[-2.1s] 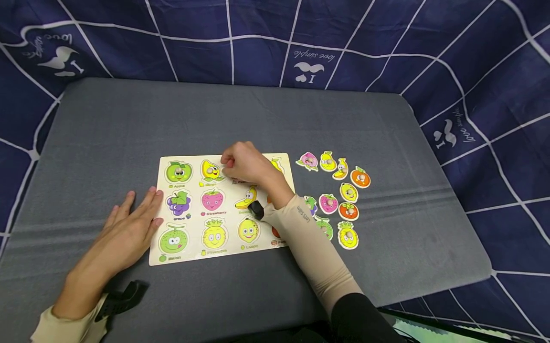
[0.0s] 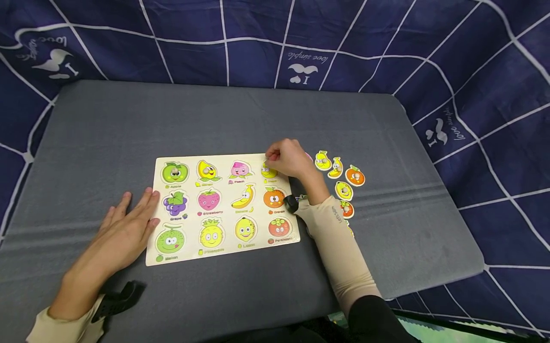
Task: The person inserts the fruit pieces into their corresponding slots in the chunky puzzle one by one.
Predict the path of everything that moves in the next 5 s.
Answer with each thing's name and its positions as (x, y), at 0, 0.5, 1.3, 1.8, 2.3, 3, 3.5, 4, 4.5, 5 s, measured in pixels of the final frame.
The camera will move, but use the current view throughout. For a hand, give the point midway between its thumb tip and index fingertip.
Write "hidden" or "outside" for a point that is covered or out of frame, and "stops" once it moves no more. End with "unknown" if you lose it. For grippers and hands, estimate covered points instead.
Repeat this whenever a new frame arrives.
pink peach puzzle piece: (309, 158) (309, 158) (309, 158) (304, 160) (304, 161) (303, 159) (301, 157) (296, 157) (289, 159) (284, 160)
right hand: (263, 160) (280, 156) (302, 153) (303, 159) (303, 160) (303, 160) (302, 158) (297, 158) (289, 160) (284, 160)

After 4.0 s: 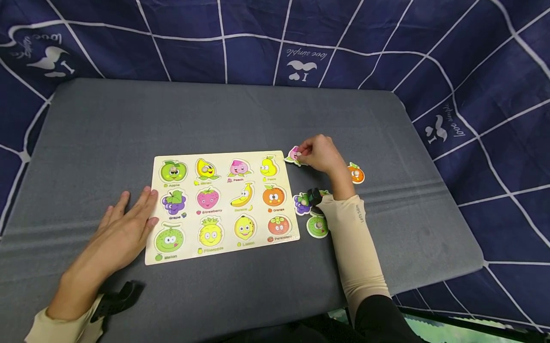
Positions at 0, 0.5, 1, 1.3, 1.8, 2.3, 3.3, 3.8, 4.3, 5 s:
pink peach puzzle piece: (296, 155) (288, 157) (283, 158) (280, 159) (271, 160) (263, 161) (247, 163) (242, 165) stops
right hand: (296, 156) (288, 158) (283, 159) (280, 159) (269, 160) (261, 161) (247, 163) (241, 165) (236, 166) (235, 167)

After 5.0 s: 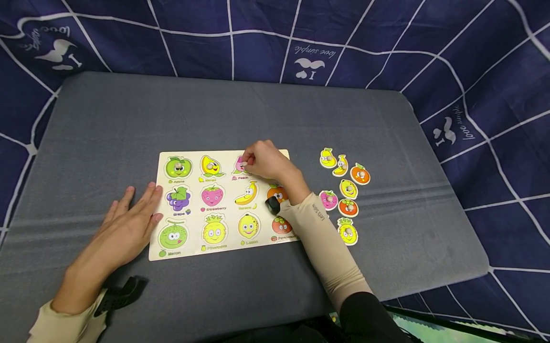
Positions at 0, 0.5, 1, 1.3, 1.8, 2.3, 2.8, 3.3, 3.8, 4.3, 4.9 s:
right hand: (240, 165) (242, 164) (247, 162) (253, 161) (264, 159) (279, 156) (291, 155) (304, 154) (314, 152) (325, 152) (330, 157)

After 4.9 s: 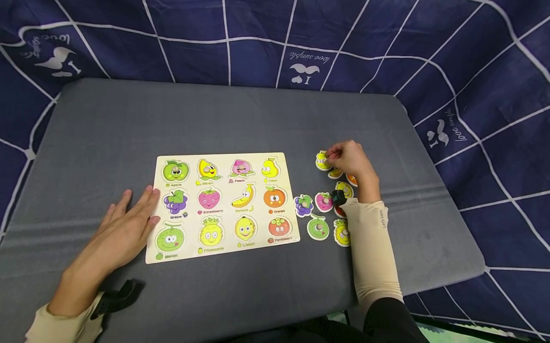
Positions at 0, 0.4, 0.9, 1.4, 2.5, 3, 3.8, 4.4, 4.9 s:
yellow pear puzzle piece: (323, 161) (323, 161) (323, 160) (322, 161) (313, 160) (307, 162) (296, 163) (286, 166) (274, 167)
right hand: (326, 159) (325, 161) (324, 162) (323, 162) (315, 162) (309, 162) (296, 164) (285, 166) (274, 166)

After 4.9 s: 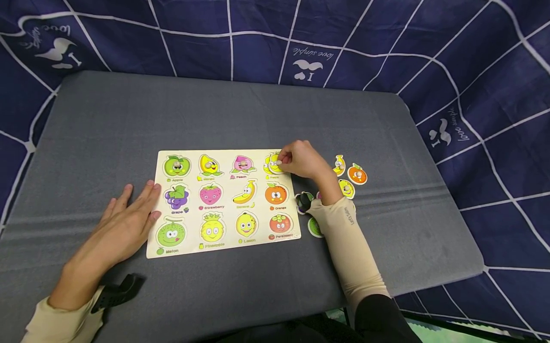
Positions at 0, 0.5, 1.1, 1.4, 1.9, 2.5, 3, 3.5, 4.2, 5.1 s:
right hand: (276, 163) (271, 165) (271, 165) (270, 165) (272, 166) (286, 179) (297, 189) (303, 200) (304, 205) (306, 204)

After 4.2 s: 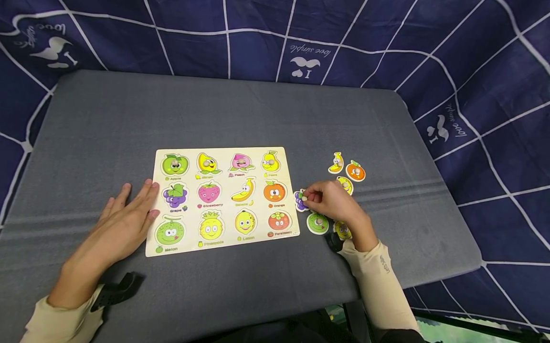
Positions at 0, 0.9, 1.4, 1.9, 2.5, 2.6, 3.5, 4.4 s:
purple grape puzzle piece: (302, 199) (303, 198) (300, 195) (280, 196) (254, 203) (253, 201) (233, 195) (210, 196)
right hand: (302, 203) (304, 202) (300, 196) (281, 197) (255, 203) (253, 201) (233, 195) (211, 196)

